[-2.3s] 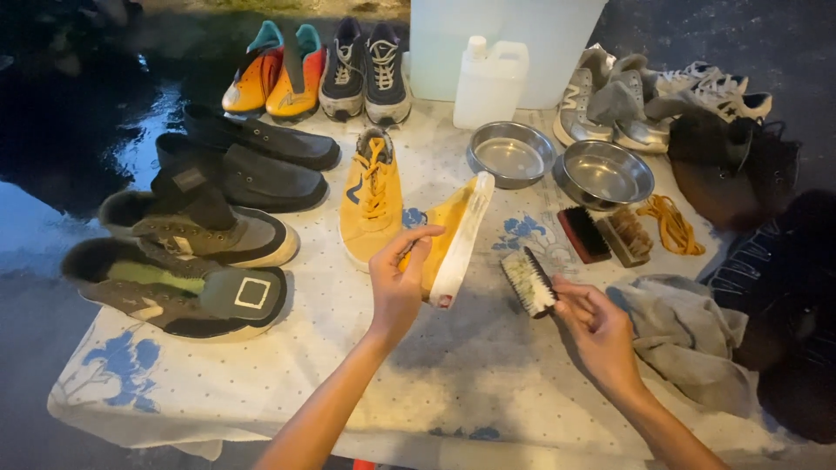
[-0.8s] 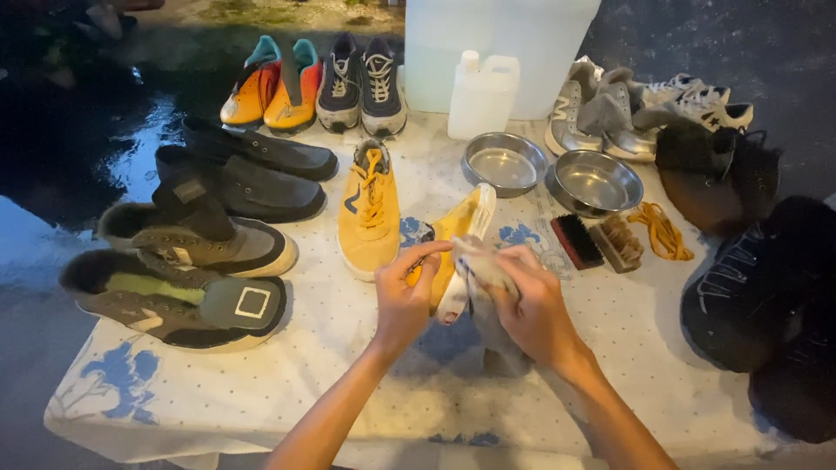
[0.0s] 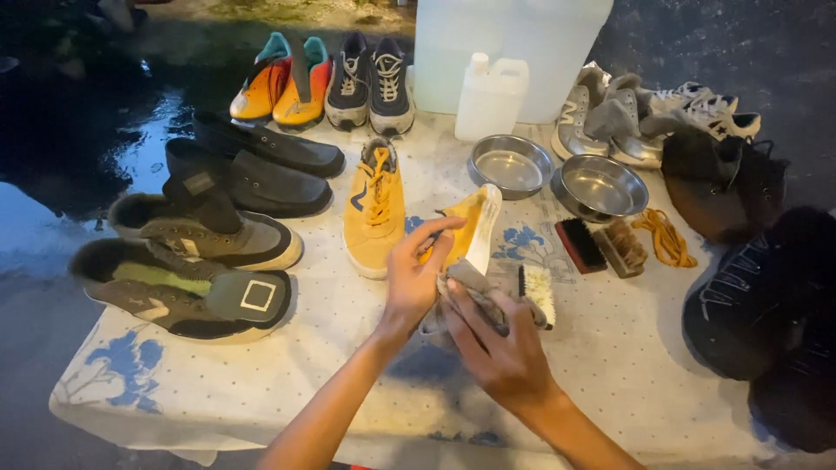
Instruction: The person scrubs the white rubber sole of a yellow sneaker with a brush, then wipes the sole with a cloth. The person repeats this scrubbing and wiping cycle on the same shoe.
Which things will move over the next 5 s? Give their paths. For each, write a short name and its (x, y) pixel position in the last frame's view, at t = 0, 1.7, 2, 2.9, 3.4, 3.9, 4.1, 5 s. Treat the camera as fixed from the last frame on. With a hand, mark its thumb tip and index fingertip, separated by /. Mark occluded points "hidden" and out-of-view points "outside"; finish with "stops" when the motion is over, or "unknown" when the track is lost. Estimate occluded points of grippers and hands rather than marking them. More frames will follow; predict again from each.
yellow sneaker with white sole: (468, 231) (481, 248) (480, 245) (484, 226) (469, 222) (473, 226) (469, 230) (469, 235)
grey cloth: (473, 303) hidden hidden (511, 306) (512, 358) (472, 333) (477, 359) (504, 337)
left hand: (449, 232)/(465, 223) (470, 238)/(487, 224) (465, 230)/(481, 216) (468, 198)/(488, 185) (451, 187)/(471, 176) (453, 194)/(467, 176) (448, 205)/(460, 186) (453, 215)/(460, 192)

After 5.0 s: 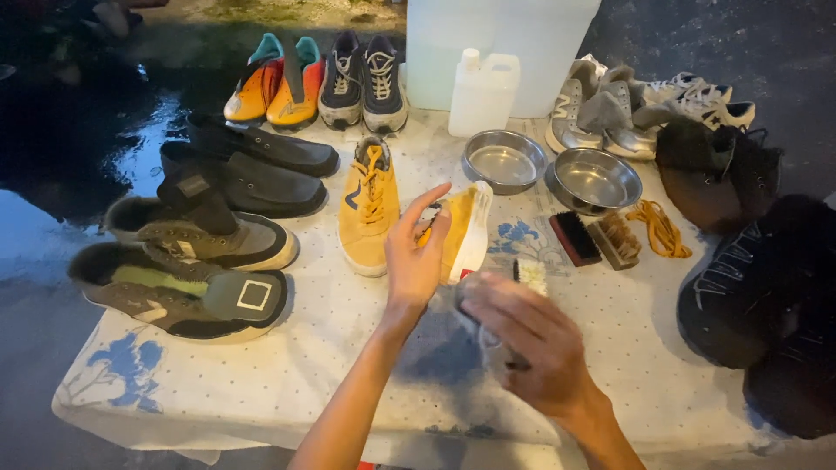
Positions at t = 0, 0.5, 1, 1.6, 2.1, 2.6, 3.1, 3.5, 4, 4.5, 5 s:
yellow sneaker with white sole: (461, 231) (461, 236) (453, 254) (437, 231) (444, 250) (445, 248) (442, 244) (444, 239) (442, 224) (434, 222) (434, 219)
black scrub brush with white bristles: (530, 277) (530, 277) (530, 277) (530, 277) (545, 285) (562, 277) (568, 272) (536, 267) (514, 251) (501, 266) (492, 273)
grey cloth: (490, 329) (467, 336) (656, 342) (660, 325) stops
left hand: (444, 211)/(452, 188) (445, 229)/(452, 206) (432, 253)/(450, 233) (422, 232)/(422, 198) (431, 267)/(446, 232) (454, 285)/(422, 218) (463, 280)/(429, 214) (465, 269)/(437, 211) (456, 258)/(434, 201) (453, 249)/(433, 199) (461, 273)/(437, 203)
right hand: (492, 326)/(472, 299) (449, 340)/(435, 309) (654, 327)/(639, 297) (533, 338)/(543, 236) (540, 327)/(535, 250) (553, 317)/(537, 240) (598, 244)/(528, 278) (547, 240)/(505, 284) (499, 277)/(499, 226) (483, 284)/(482, 248) (472, 303)/(472, 257)

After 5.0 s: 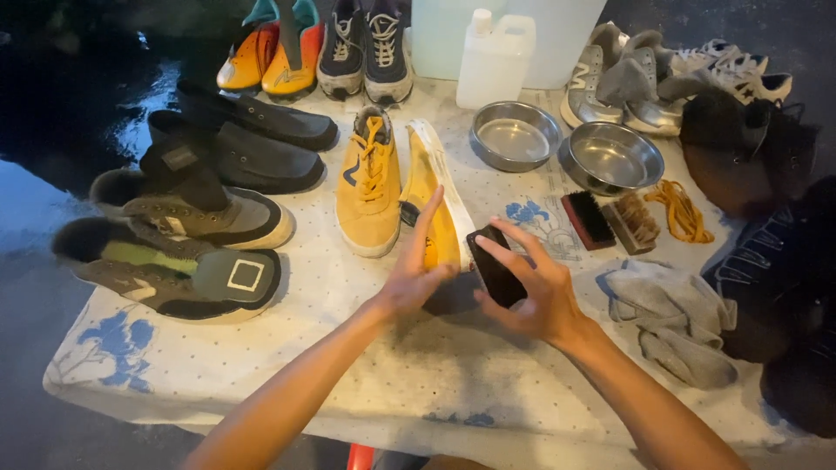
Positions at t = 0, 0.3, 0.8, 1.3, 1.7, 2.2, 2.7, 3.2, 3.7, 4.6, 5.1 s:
black scrub brush with white bristles: (496, 266) (480, 274) (492, 275) (492, 255) (473, 283) (474, 286) (477, 260) (485, 248) (493, 234) (473, 259) (470, 261)
left hand: (464, 259)/(440, 183) (459, 268)/(428, 168) (459, 262)/(434, 173) (452, 246)/(434, 173) (457, 250)/(437, 174) (452, 242)/(447, 194) (450, 242)/(450, 190) (451, 244)/(449, 192) (451, 245)/(449, 193) stops
right hand: (475, 290)/(476, 242) (482, 319)/(471, 238) (491, 322)/(484, 258) (479, 308)/(477, 249) (468, 312)/(467, 254) (472, 323)/(466, 259) (467, 310)/(470, 241) (467, 293)/(483, 227) (473, 277)/(493, 212) (461, 292)/(467, 236) (454, 293)/(459, 235)

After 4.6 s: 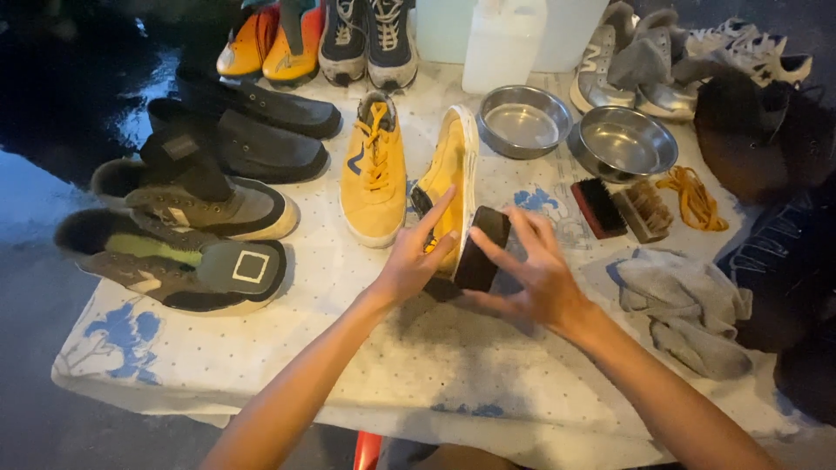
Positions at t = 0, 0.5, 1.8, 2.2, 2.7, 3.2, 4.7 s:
black scrub brush with white bristles: (481, 249) (477, 252) (486, 246) (494, 221) (485, 252) (479, 266) (494, 227)
right hand: (468, 283)/(474, 226) (461, 284)/(465, 225) (470, 279)/(470, 221) (472, 273)/(474, 218) (472, 286)/(469, 243) (464, 298)/(464, 256) (479, 267)/(482, 216)

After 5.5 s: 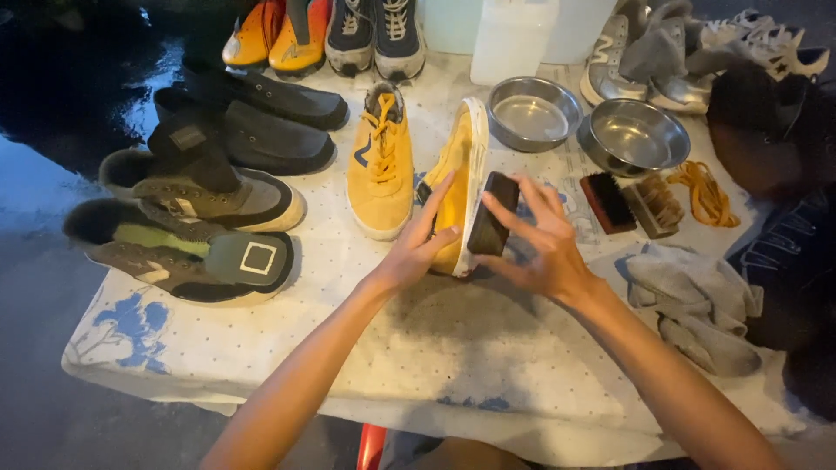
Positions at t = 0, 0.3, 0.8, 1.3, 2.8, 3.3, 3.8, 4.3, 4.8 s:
yellow sneaker with white sole: (458, 187) (458, 187) (459, 187) (460, 190) (459, 187) (457, 187) (449, 191) (438, 190) (431, 190)
black scrub brush with white bristles: (492, 215) (500, 214) (502, 213) (488, 244) (494, 244) (501, 241) (491, 255) (497, 236) (466, 210)
left hand: (460, 227)/(455, 173) (463, 228)/(457, 170) (464, 230)/(453, 170) (463, 224)/(453, 162) (458, 225)/(449, 169) (455, 222)/(444, 168) (444, 220)/(430, 161) (425, 201)/(397, 147) (422, 192)/(388, 138)
right hand: (476, 259)/(480, 203) (481, 255)/(489, 199) (475, 259)/(483, 203) (467, 286)/(468, 238) (480, 275)/(478, 239) (481, 272)/(476, 248) (485, 256)/(466, 267) (479, 263)/(470, 242) (458, 254)/(439, 214)

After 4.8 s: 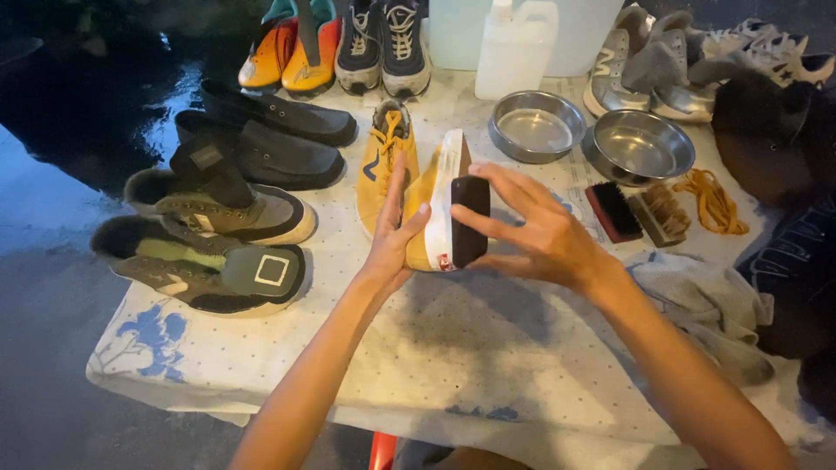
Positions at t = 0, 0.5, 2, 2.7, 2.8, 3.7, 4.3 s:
black scrub brush with white bristles: (469, 222) (452, 239) (521, 263) (531, 301) stops
grey cloth: (705, 307) (705, 307) (705, 307) (705, 307) (665, 296) (401, 232) (357, 269)
left hand: (429, 204)/(397, 152) (433, 199)/(397, 145) (417, 193)/(391, 149) (421, 197)/(399, 150) (419, 194)/(408, 150) (406, 189)/(412, 148) (400, 181)/(415, 153)
right hand: (465, 264)/(446, 226) (461, 261)/(438, 232) (510, 291)/(543, 233) (656, 325)/(676, 267) (670, 327)/(670, 272) (458, 239)/(444, 210) (449, 295)/(426, 285)

